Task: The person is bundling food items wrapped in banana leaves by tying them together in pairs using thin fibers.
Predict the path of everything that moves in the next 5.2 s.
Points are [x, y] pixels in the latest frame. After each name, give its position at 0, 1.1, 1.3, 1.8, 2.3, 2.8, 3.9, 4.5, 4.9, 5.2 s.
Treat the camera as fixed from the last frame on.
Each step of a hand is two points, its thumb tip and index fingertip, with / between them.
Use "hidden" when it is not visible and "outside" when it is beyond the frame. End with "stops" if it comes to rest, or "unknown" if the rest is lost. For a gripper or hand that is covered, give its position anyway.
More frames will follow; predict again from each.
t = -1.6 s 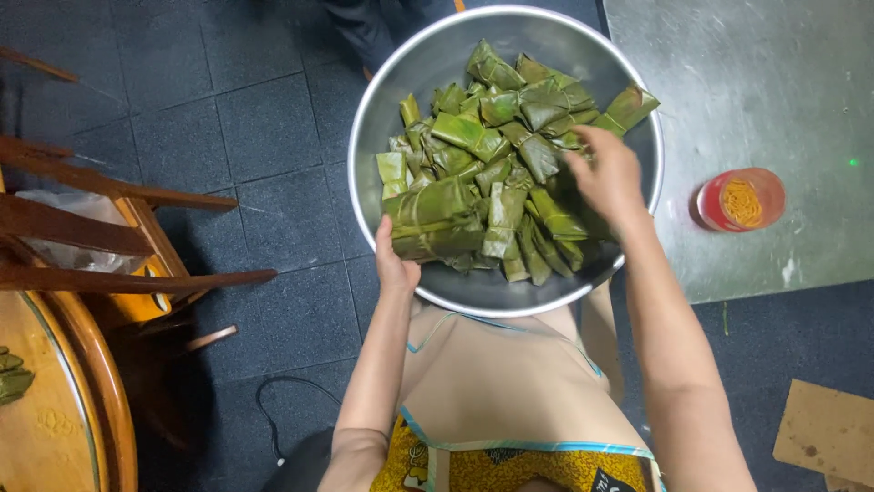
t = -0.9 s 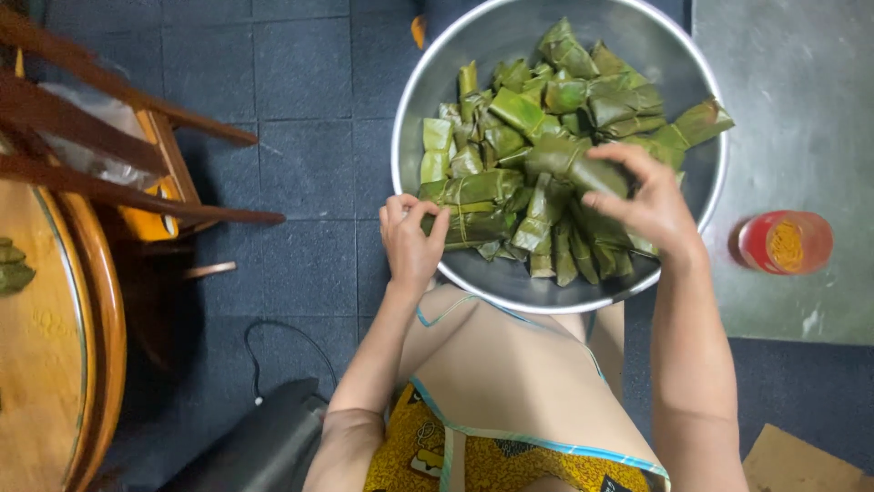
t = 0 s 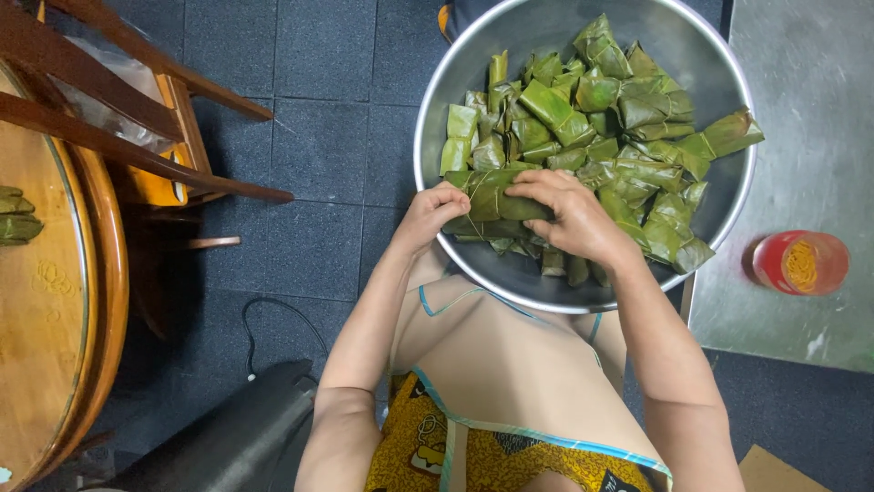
large tied bundle of banana-leaf parcels: [492, 205] [476, 199] [484, 204] [485, 202] [491, 183] [529, 198] [569, 164] [569, 168] [570, 182] [573, 184]
left hand: [468, 208]/[472, 207] [453, 195]/[441, 171] [452, 180]/[434, 167] [459, 185]/[443, 163] [442, 153]/[475, 128] [489, 149]/[531, 146] [497, 135]/[537, 138] [500, 137]/[548, 143] [509, 142]/[542, 143] [519, 143]/[549, 144]
right hand: [524, 224]/[509, 195] [475, 221]/[487, 150] [503, 193]/[523, 153] [481, 198]/[522, 148] [511, 221]/[558, 126] [496, 221]/[498, 152] [583, 221]/[612, 184] [580, 228]/[574, 190] [565, 219]/[607, 164] [563, 217]/[604, 158]

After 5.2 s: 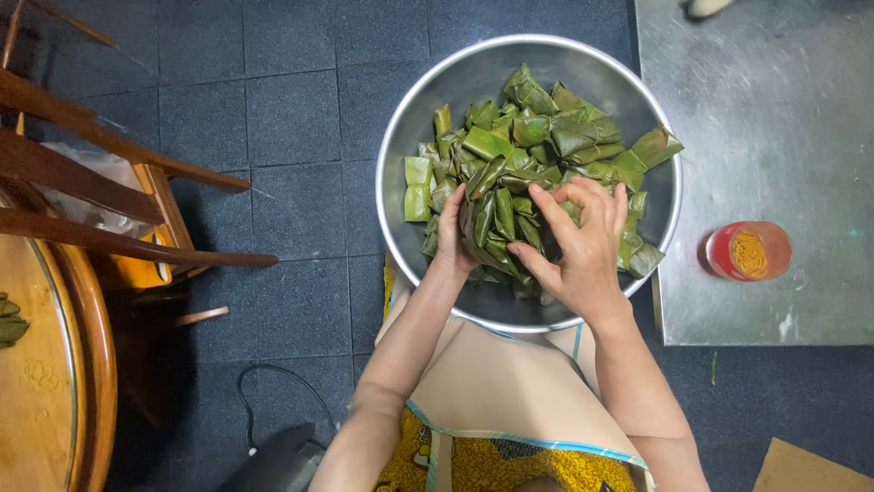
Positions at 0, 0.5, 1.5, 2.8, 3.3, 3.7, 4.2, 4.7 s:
large tied bundle of banana-leaf parcels: [505, 216] [508, 212] [760, 380] [769, 319] [769, 319] [769, 319] [730, 312] [726, 317]
red plastic cup of rubber bands: [747, 251] [747, 251] [747, 251] [724, 244] [792, 220] [577, 242] [472, 231] [375, 222]
left hand: [468, 184]/[495, 180] [469, 182]/[495, 179] [586, 286]/[601, 281] [429, 233]/[439, 223] [476, 230]/[485, 218] [558, 258]/[546, 200] [456, 241]/[449, 207] [368, 240]/[356, 217]
right hand: [509, 244]/[532, 189] [504, 236]/[540, 181] [769, 392]/[778, 370] [737, 243]/[756, 235] [738, 242]/[814, 199] [555, 277]/[575, 203] [696, 305]/[775, 275] [718, 303]/[791, 289]

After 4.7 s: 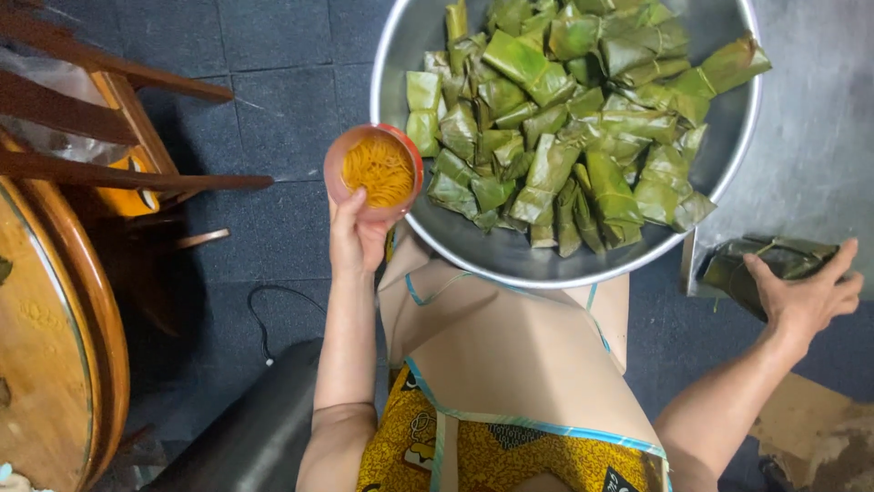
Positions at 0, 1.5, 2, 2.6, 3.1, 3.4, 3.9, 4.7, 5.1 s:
large tied bundle of banana-leaf parcels: [765, 273] [772, 252] [798, 284] [791, 211] [805, 222] stops
red plastic cup of rubber bands: [373, 171] [148, 256] outside [830, 108] [822, 110] stops
bright green banana-leaf parcel: [526, 66] [526, 66] [526, 66] [526, 66] [527, 40] [533, 81] [525, 150] [495, 167] [487, 165]
narrow banana-leaf parcel: hidden hidden hidden hidden [622, 170] [611, 161] [619, 134] [609, 158] [506, 168]
left hand: [366, 193]/[350, 160] [134, 267]/[150, 272] outside [853, 66]/[841, 49] [519, 85]/[547, 42] [541, 81]/[537, 77] [507, 144]/[512, 128] [504, 160]/[502, 133] [494, 171]/[494, 153]
right hand: [758, 257]/[851, 248] [750, 192]/[806, 170] [802, 285]/outside [783, 208]/[867, 174] [653, 182]/[660, 139] [615, 199]/[620, 151] [613, 165]/[640, 128] [611, 180]/[625, 148] [511, 235]/[516, 189]

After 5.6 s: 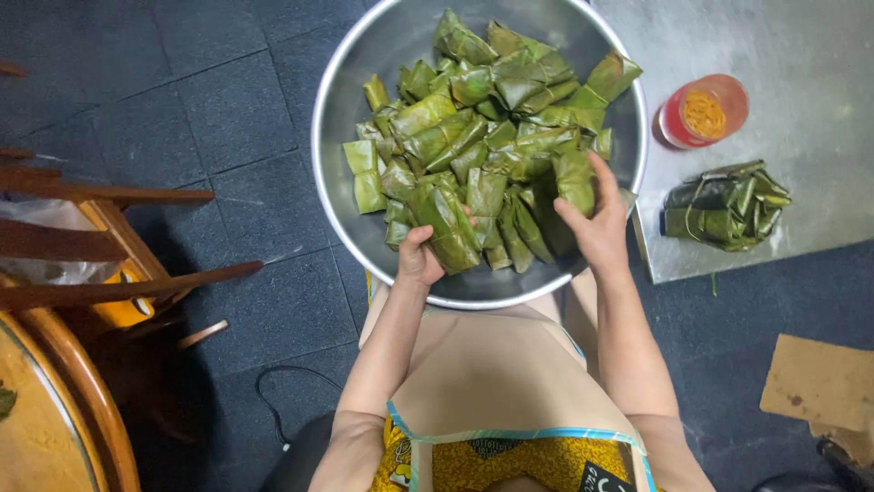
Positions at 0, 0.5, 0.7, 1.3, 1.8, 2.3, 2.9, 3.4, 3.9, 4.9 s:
bright green banana-leaf parcel: [440, 227] [443, 229] [439, 222] [394, 210] stops
narrow banana-leaf parcel: [451, 225] [454, 223] [452, 214] [445, 211] [438, 209] stops
flat banana-leaf parcel: [575, 182] [519, 199] [535, 202] [483, 201] [479, 207] [526, 207] [457, 294] [423, 250] [501, 256] hidden
thin yellow rubber band: hidden hidden hidden hidden hidden [555, 203] [562, 252] [540, 243] hidden hidden
left hand: [432, 230]/[452, 202] [435, 240]/[468, 192] [437, 226]/[422, 208] [457, 194]/[457, 195] [464, 201]/[446, 195] [521, 203]/[526, 184] [461, 295]/[475, 268] [420, 252]/[434, 233] [509, 257]/[516, 207] [388, 219]/[359, 193]
right hand: [557, 202]/[594, 149] [549, 200]/[515, 190] [538, 214]/[526, 193] [626, 129]/[641, 111] [709, 106]/[724, 101] [545, 214]/[550, 207] [655, 208]/[648, 202] [670, 259]/[662, 214] [515, 300]/[494, 249] [576, 193]/[612, 160]

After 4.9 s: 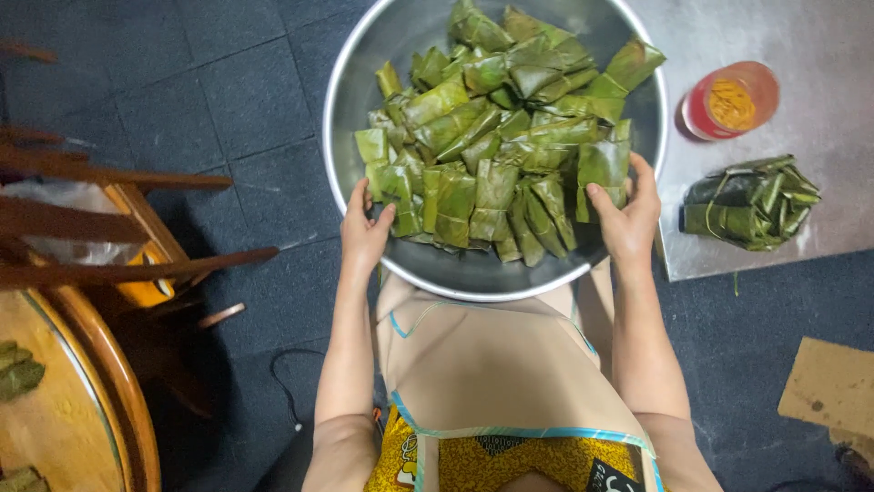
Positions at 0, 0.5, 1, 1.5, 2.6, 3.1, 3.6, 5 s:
bright green banana-leaf parcel: [396, 198] [409, 189] [406, 193] [399, 216] hidden hidden hidden hidden
small stack of banana-leaf parcels: hidden hidden hidden hidden [459, 224] [435, 224] [440, 221] [434, 236]
left hand: [394, 208]/[366, 181] [419, 207]/[390, 180] [395, 195]/[385, 174] [367, 202]/[396, 185] [456, 210]/[459, 195] [435, 241]/[447, 196] [439, 248]/[457, 189] [425, 227]/[443, 194]
right hand: [586, 186]/[625, 153] [454, 219]/[473, 186] [477, 199]/[496, 172] [467, 191]/[465, 176] [467, 205]/[468, 191] [571, 184]/[611, 137] [539, 215]/[571, 162] [537, 237]/[553, 220]

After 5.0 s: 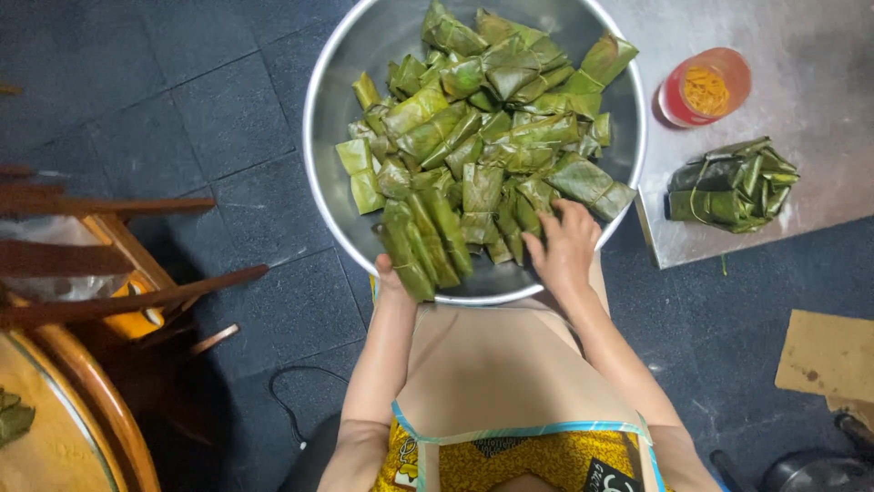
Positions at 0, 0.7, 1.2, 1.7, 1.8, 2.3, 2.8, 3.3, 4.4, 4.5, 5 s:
small stack of banana-leaf parcels: [423, 242] [446, 236] [453, 226] [445, 241] [432, 243] [421, 245] [435, 245] [472, 230] [431, 242] [415, 251] [440, 251]
thin yellow rubber band: hidden hidden hidden hidden hidden hidden hidden [520, 208] [527, 200] [551, 203] [531, 234]
left hand: [414, 234]/[429, 199] [440, 248]/[456, 216] [435, 236]/[451, 203] [403, 244]/[453, 210] [386, 249]/[447, 209] [369, 257]/[438, 207] [375, 251]/[454, 190] [392, 246]/[460, 183] [368, 248]/[446, 196] [366, 248]/[445, 213] [400, 235]/[453, 206]
right hand: [525, 235]/[540, 217] [448, 271]/[461, 222] [510, 222]/[507, 194] [536, 205]/[536, 188] [603, 149]/[606, 145] [706, 71]/[700, 71] [702, 76]/[701, 70] [526, 209]/[527, 207] [581, 164]/[571, 161] [643, 163]/[628, 164] [591, 229]/[576, 176]

